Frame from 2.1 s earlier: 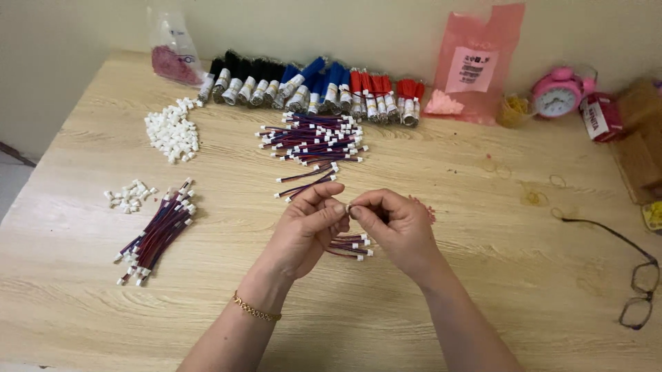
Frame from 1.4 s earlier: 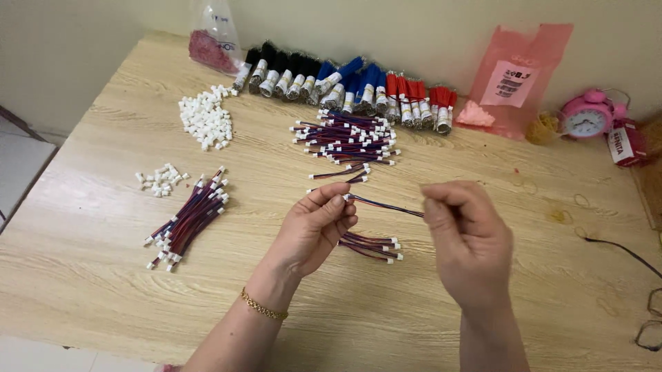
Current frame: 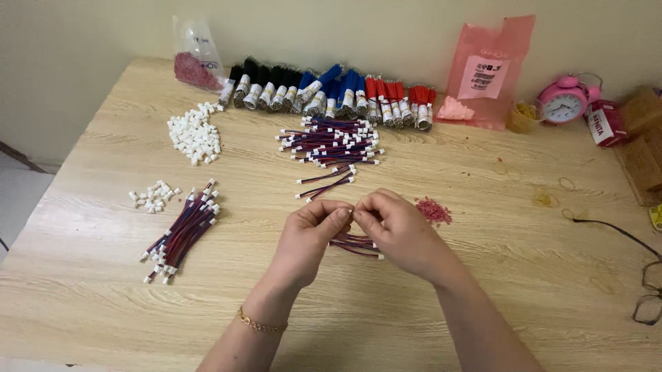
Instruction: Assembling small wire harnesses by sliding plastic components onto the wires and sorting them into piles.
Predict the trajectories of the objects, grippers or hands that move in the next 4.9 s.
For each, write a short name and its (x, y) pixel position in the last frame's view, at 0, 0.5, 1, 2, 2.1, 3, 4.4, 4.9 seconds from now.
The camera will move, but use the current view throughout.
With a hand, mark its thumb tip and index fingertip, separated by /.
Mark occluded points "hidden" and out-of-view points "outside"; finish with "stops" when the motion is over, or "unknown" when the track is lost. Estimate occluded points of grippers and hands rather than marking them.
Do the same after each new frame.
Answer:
red-blue wire harness with white connectors: (362, 214) (363, 219) (370, 213) (372, 217) (373, 218) (372, 223) stops
left hand: (347, 211)/(350, 208) (341, 212)/(346, 215) (337, 202)/(342, 202) (334, 200)/(335, 193) (336, 201)/(335, 193) (339, 211)/(339, 199) stops
right hand: (359, 215)/(361, 222) (357, 218)/(358, 228) (360, 191)/(354, 199) (357, 209)/(355, 199) (351, 207)/(352, 200) (350, 214)/(351, 213) (353, 215)/(352, 208) (354, 219)/(356, 213)

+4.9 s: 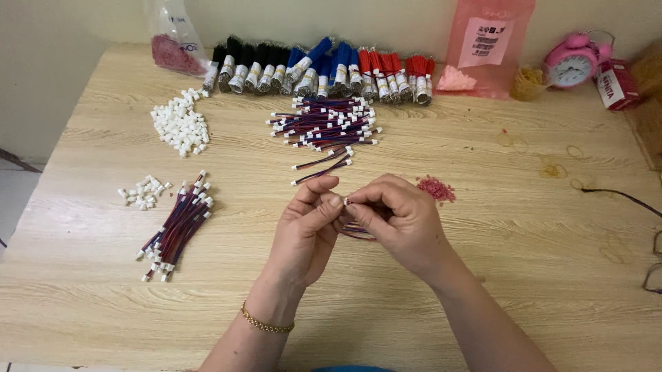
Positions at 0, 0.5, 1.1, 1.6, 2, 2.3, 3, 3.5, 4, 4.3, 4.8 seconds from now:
red-blue wire harness with white connectors: (374, 209) (375, 209) (372, 199) (370, 205) (349, 218) (354, 222) hidden hidden hidden hidden hidden
red-blue wire harness with white connectors: (323, 172) (323, 172) (323, 172) (323, 172) (323, 172) (328, 171) (360, 159) (369, 175) (372, 191) (364, 192) (355, 190)
left hand: (336, 201)/(334, 182) (337, 202)/(333, 184) (333, 195)/(329, 177) (340, 202)/(342, 182) (292, 177)/(294, 167) (309, 192)/(303, 183) (325, 178)/(323, 163) (332, 181)/(332, 172) (343, 189)/(343, 181) (339, 191)/(339, 183) (333, 190)/(334, 182)
right hand: (350, 206)/(352, 200) (351, 207)/(351, 200) (353, 202)/(347, 194) (348, 205)/(346, 205) (341, 213)/(333, 209) (423, 198)/(416, 189) (453, 219)/(442, 210) (440, 219)/(436, 212) (417, 239)/(420, 238) (405, 219)/(407, 212) (354, 201)/(350, 197)

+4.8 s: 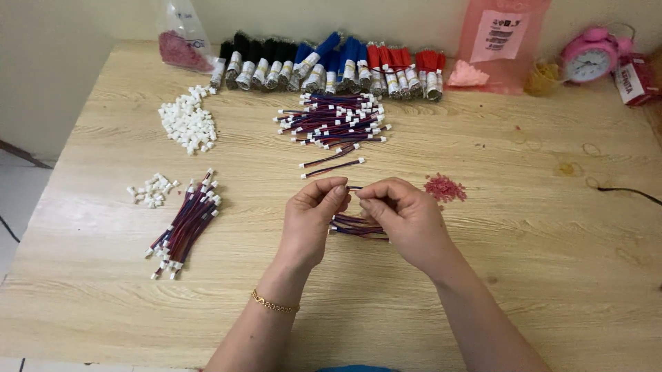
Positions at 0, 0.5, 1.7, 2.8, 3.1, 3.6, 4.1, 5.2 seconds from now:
red-blue wire harness with white connectors: (366, 189) (385, 195) (385, 209) hidden hidden hidden hidden hidden
red-blue wire harness with white connectors: (333, 167) (333, 167) (333, 167) (357, 174) (362, 177) (371, 184) (389, 193) (390, 202)
left hand: (342, 189)/(343, 180) (349, 193)/(343, 177) (357, 210)/(357, 191) (330, 186)/(330, 178) (336, 189)/(336, 180) (341, 187)/(341, 180) (350, 193)/(347, 180) (358, 202)/(354, 185)
right hand: (364, 200)/(361, 196) (367, 191)/(365, 187) (362, 214)/(359, 210) (441, 219)/(439, 214) (439, 222)/(437, 216) (423, 210)/(425, 208) (366, 199)/(363, 189) (365, 202)/(364, 194)

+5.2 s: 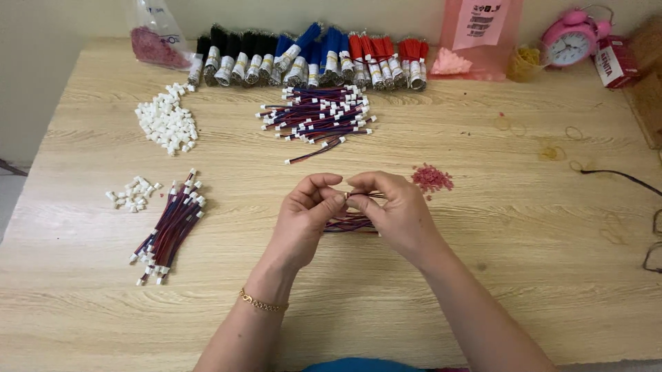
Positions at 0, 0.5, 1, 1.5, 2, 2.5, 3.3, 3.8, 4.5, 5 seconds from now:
red-blue wire harness with white connectors: (375, 195) (372, 203) (359, 205) (356, 245) stops
red-blue wire harness with white connectors: (316, 153) (316, 153) (316, 153) (322, 156) (343, 165) (368, 174) (370, 193) (371, 200) (367, 204) hidden
left hand: (343, 197)/(338, 180) (338, 196)/(333, 177) (337, 204)/(338, 182) (296, 166)/(293, 162) (321, 170)/(320, 164) (335, 177)/(338, 170) (344, 188)/(337, 171) (343, 192)/(338, 174) (345, 202)/(343, 182) (324, 158)/(323, 148)
right hand: (349, 197)/(348, 189) (349, 201)/(342, 197) (343, 204)/(339, 198) (424, 206)/(429, 200) (426, 202)/(431, 204) (389, 190)/(382, 181) (350, 185)/(350, 185) (350, 192)/(349, 189) (349, 206)/(342, 201) (369, 203)/(355, 195)

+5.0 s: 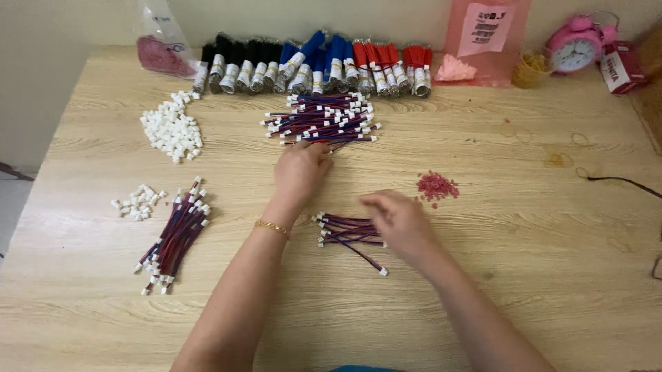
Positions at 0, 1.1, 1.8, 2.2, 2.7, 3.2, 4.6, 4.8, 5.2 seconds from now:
red-blue wire harness with white connectors: (342, 144) (345, 144) (372, 171) (375, 183) (388, 187) (385, 193) (377, 211) (357, 217) (360, 210)
left hand: (328, 164)/(327, 154) (313, 150)/(319, 145) (339, 176)/(340, 166) (349, 185)/(353, 175) (350, 184)/(347, 171) (354, 189)/(349, 171) (355, 209)/(354, 186) (323, 185)/(321, 168) (344, 166)/(333, 156)
right hand: (374, 211)/(360, 202) (435, 216)/(430, 210) (416, 204)/(419, 196) (370, 193)/(373, 185) (366, 203)/(361, 190) (369, 187)/(369, 186) (358, 211)/(354, 203) (345, 223)/(337, 209) (375, 219)/(365, 209)

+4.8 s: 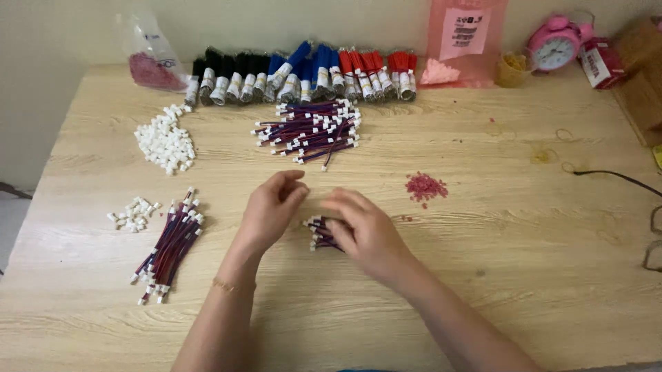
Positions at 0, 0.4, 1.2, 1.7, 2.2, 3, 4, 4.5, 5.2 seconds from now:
red-blue wire harness with white connectors: (333, 146) (333, 143) (330, 171) (333, 173) (340, 174) (340, 176) (337, 179) (351, 184) (366, 191)
left hand: (309, 191)/(308, 175) (333, 171)/(321, 162) (311, 171)/(311, 164) (310, 175)/(310, 167) (318, 178)/(317, 170) (317, 177)/(317, 169) (316, 179)/(316, 172) (325, 184)/(327, 178) (332, 187)/(325, 174)
right hand: (329, 226)/(321, 213) (355, 222)/(346, 212) (402, 220)/(407, 217) (419, 203)/(423, 202) (412, 224)/(415, 219) (407, 198)/(411, 199) (360, 190)/(363, 187) (350, 189)/(347, 180) (342, 186)/(341, 181)

